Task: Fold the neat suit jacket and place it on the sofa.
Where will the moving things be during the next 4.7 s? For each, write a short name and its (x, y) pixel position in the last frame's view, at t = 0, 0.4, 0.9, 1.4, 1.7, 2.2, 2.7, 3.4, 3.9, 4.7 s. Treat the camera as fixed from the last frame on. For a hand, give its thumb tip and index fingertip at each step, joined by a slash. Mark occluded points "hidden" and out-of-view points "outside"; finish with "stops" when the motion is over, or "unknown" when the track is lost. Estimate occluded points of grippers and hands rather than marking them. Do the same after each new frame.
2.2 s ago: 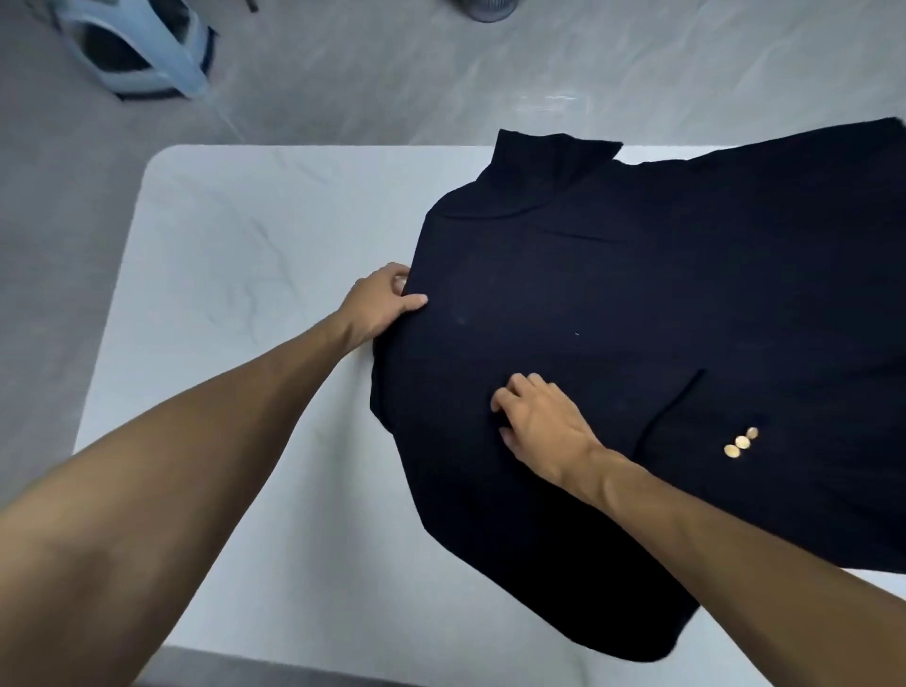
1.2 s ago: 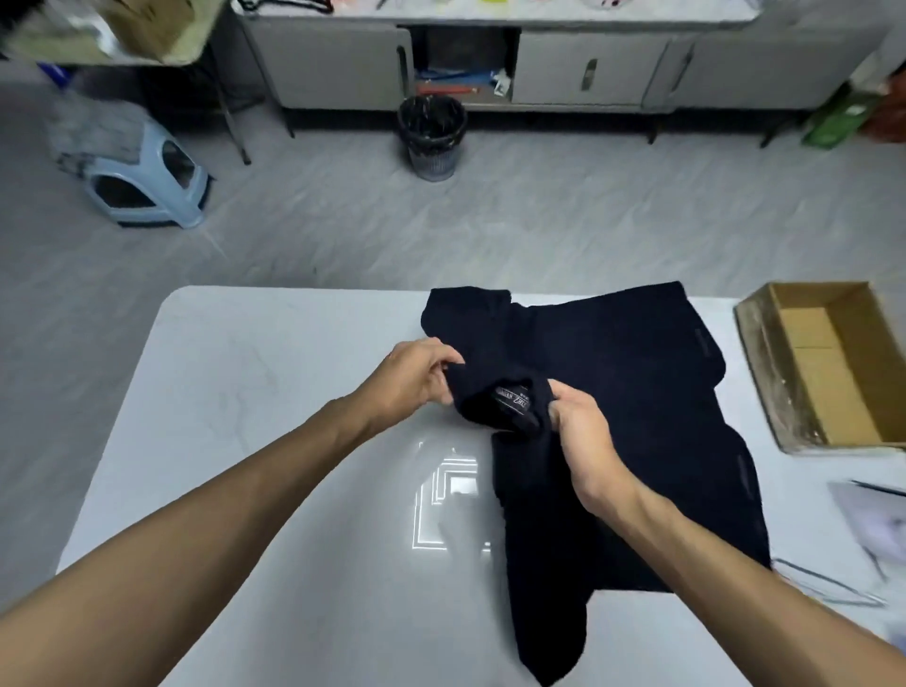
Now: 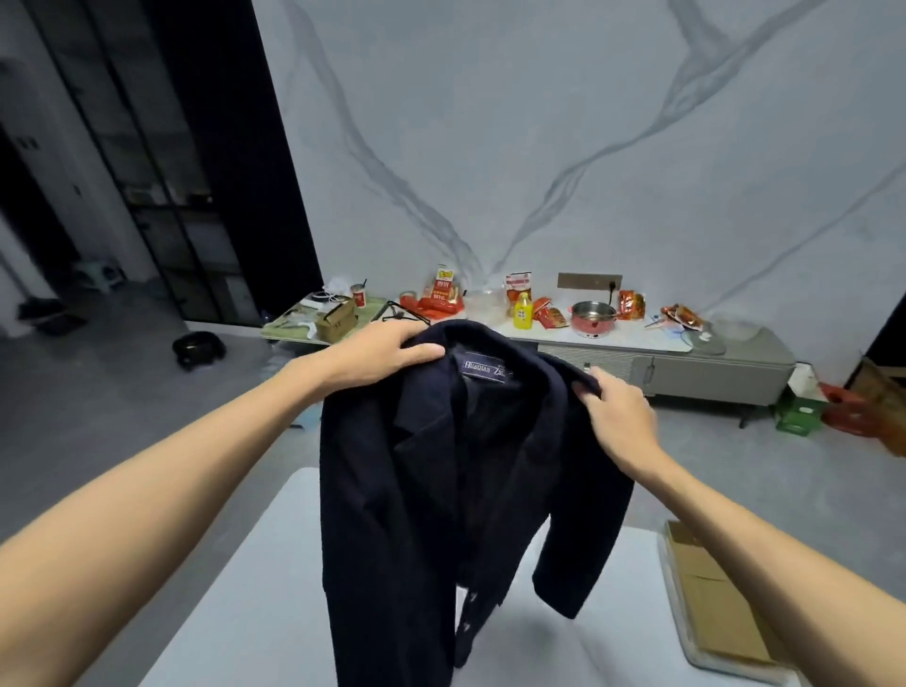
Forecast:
navy suit jacket: (460, 489) (428, 475) (414, 547) (433, 626) (471, 628) (482, 664) (485, 663) (473, 666) (477, 658) (473, 666)
left hand: (436, 363)/(435, 363) (335, 382)/(301, 401) (362, 430)/(303, 438) (402, 458)/(355, 462) (436, 505)/(403, 510) (503, 618)/(501, 579) (517, 629)/(510, 603) (467, 645)/(447, 644) (467, 664)/(458, 672) outside
right hand: (582, 382)/(580, 392) (552, 339)/(538, 317) (548, 463)/(557, 464) (538, 472)/(545, 475) (528, 516)/(536, 517) (556, 606)/(577, 586) (604, 684)/outside (528, 632)/(531, 645) (559, 623)/(557, 626) outside

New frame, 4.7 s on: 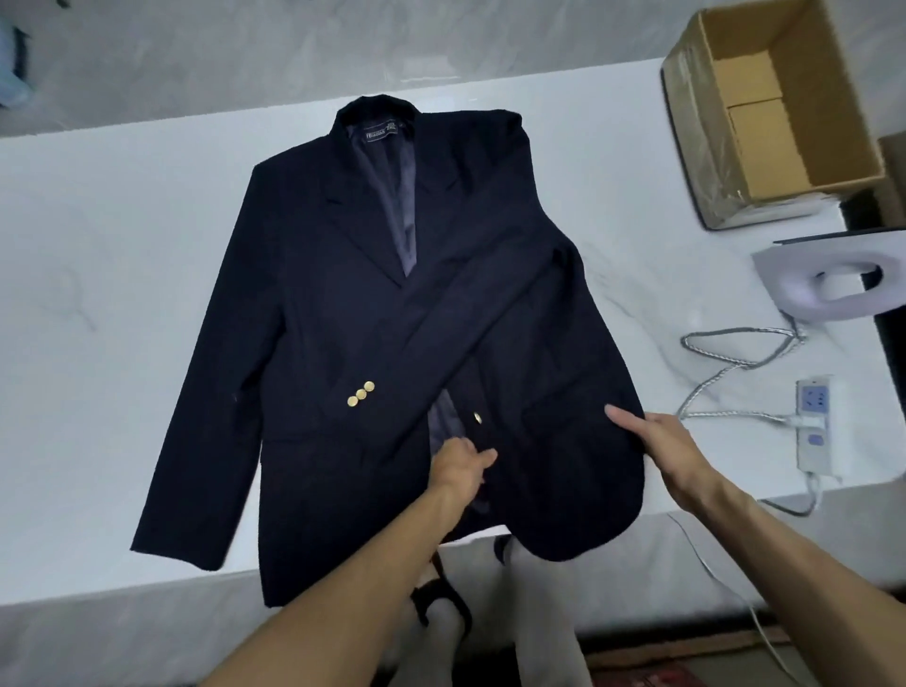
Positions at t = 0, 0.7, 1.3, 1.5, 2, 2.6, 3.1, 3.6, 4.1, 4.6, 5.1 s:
navy suit jacket: (418, 340) (428, 348) (405, 338) (378, 329) (375, 311) (425, 319) (424, 305) (412, 201) (427, 314) (440, 335) (445, 335)
left hand: (491, 449)/(482, 465) (422, 438)/(429, 428) (192, 409)/(190, 418) (153, 399)/(160, 412) (371, 338)/(382, 329) (354, 268)/(324, 235) (292, 180)/(256, 171) (232, 60)/(220, 44) (247, 362)/(257, 333) (305, 383)/(295, 384) (310, 353)/(282, 375)
right hand: (603, 412)/(598, 421) (543, 400)/(534, 376) (270, 373)/(259, 317) (259, 353)/(257, 318) (402, 284)/(409, 301) (492, 328)/(483, 328) (496, 163)/(523, 135) (518, 50)/(522, 25) (590, 308)/(580, 286) (563, 336)/(570, 331) (550, 305)/(580, 308)

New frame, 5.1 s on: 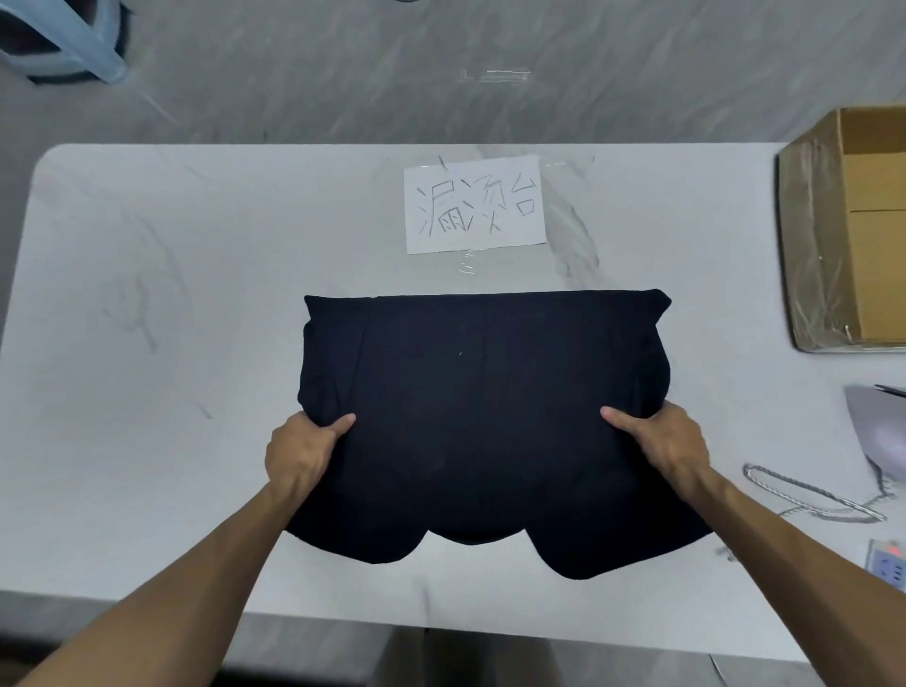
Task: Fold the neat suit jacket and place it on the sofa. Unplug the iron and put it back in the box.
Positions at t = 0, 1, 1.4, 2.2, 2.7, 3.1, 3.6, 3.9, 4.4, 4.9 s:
navy suit jacket: (488, 418) (667, 414) outside hidden hidden outside outside outside outside outside

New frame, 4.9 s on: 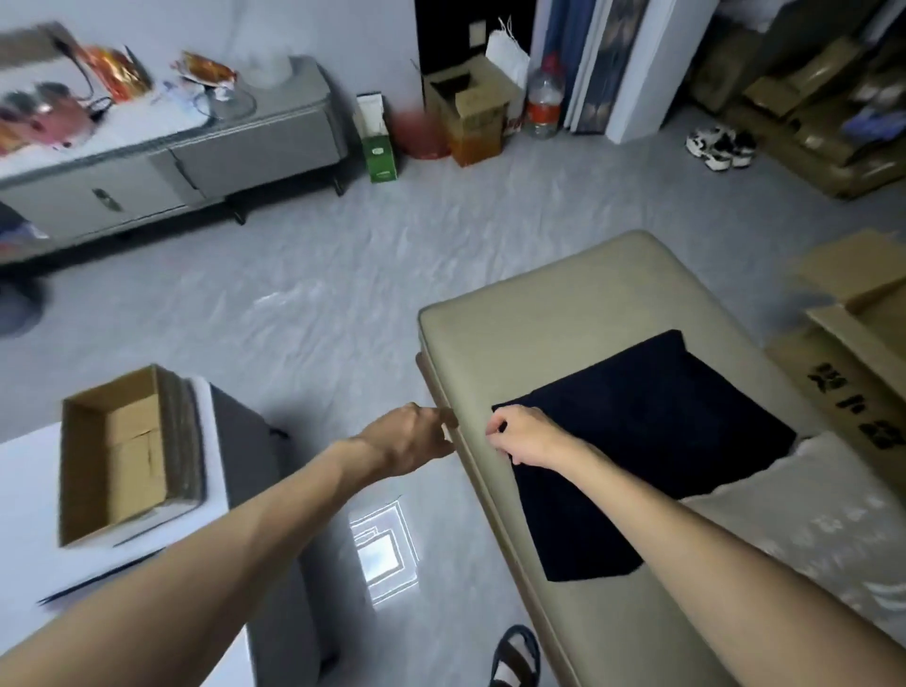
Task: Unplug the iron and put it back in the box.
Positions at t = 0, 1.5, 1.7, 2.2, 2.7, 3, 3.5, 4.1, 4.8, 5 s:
left hand: (451, 443)/(454, 425) outside outside outside outside/(147, 684) outside outside/(156, 683) outside outside outside
right hand: (496, 437)/(488, 439) outside outside outside outside outside outside outside outside outside

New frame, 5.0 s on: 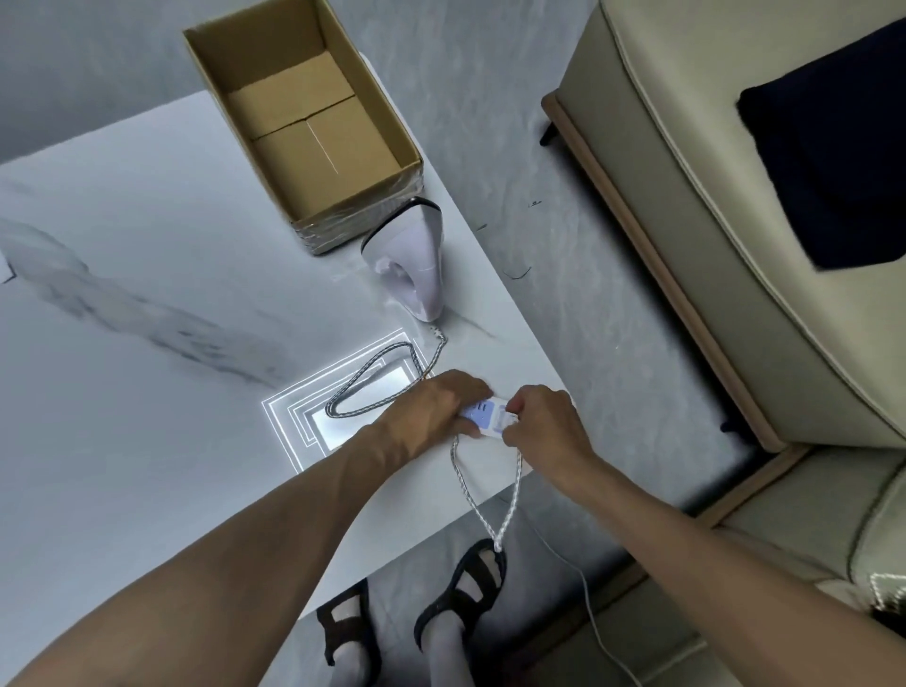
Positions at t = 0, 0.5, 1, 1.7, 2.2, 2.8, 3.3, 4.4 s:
left hand: (482, 424)/(487, 393) (480, 429)/(483, 387) (484, 426)/(486, 388) (488, 424)/(488, 385) (486, 423)/(490, 383) (488, 421)/(476, 394) (490, 424)/(475, 390) (401, 408)/(408, 439)
right hand: (512, 432)/(511, 413) (504, 419)/(513, 412) (502, 418)/(516, 410) (509, 413)/(516, 402) (508, 411)/(514, 404) (510, 403)/(513, 396) (509, 392)/(521, 395) (427, 356)/(421, 380)

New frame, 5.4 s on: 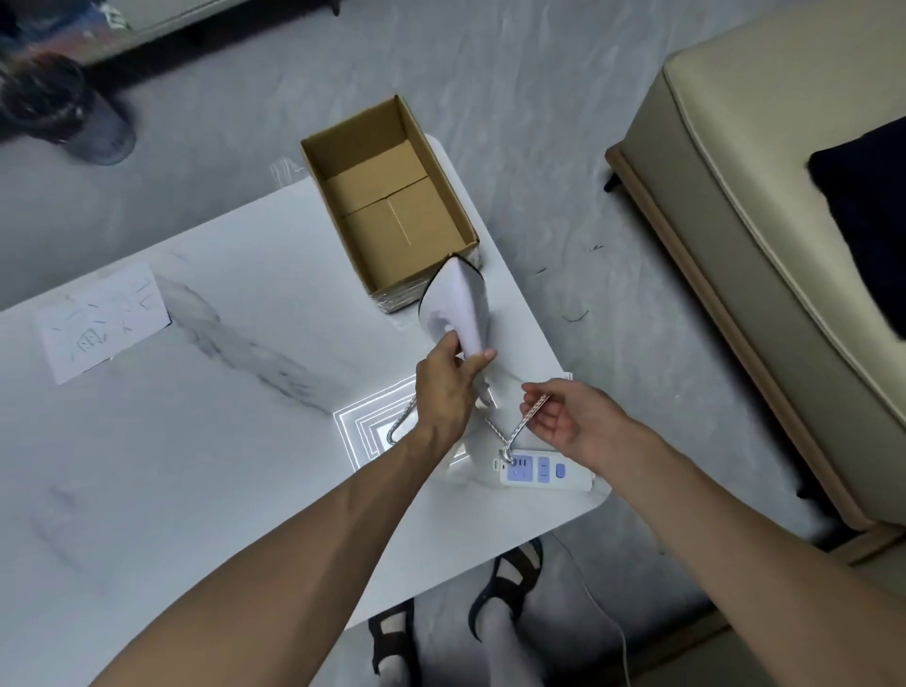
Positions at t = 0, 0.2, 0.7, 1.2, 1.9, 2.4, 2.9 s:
lavender iron with cord: (456, 314) (426, 299) (138, 83) (243, 65) (360, 210) (367, 227) (368, 224)
left hand: (491, 353)/(467, 369) (463, 325)/(440, 356) (114, 10)/(175, 87) outside/(273, 49) (363, 183)/(357, 198) (353, 193)/(333, 206) (357, 187)/(328, 191)
right hand: (527, 393)/(525, 393) (514, 377)/(508, 379) (315, 318)/(355, 296) (383, 51)/outside (392, 139)/(397, 151) (386, 185)/(382, 196) (382, 190)/(388, 194)

